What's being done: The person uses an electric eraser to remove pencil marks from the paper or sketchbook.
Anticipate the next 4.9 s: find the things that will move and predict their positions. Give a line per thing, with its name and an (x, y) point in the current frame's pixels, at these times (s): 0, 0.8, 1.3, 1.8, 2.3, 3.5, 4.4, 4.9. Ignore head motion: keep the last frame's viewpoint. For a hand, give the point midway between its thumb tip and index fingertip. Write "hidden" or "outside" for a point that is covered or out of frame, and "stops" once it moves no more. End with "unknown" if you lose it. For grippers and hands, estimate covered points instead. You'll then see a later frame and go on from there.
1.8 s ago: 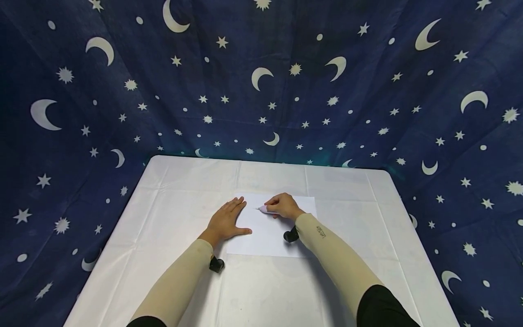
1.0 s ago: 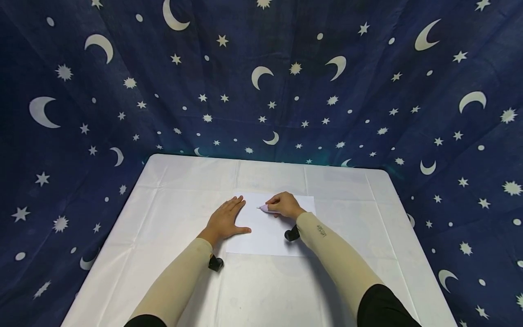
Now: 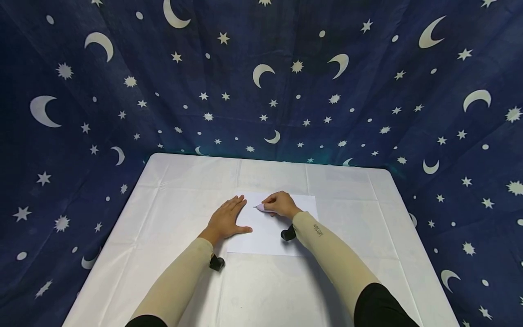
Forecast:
light purple electric eraser: (263, 208) (273, 208) (268, 208) (270, 208) (277, 209) (335, 215) stops
right hand: (265, 207) (275, 207) (270, 207) (272, 207) (281, 207) (335, 215) stops

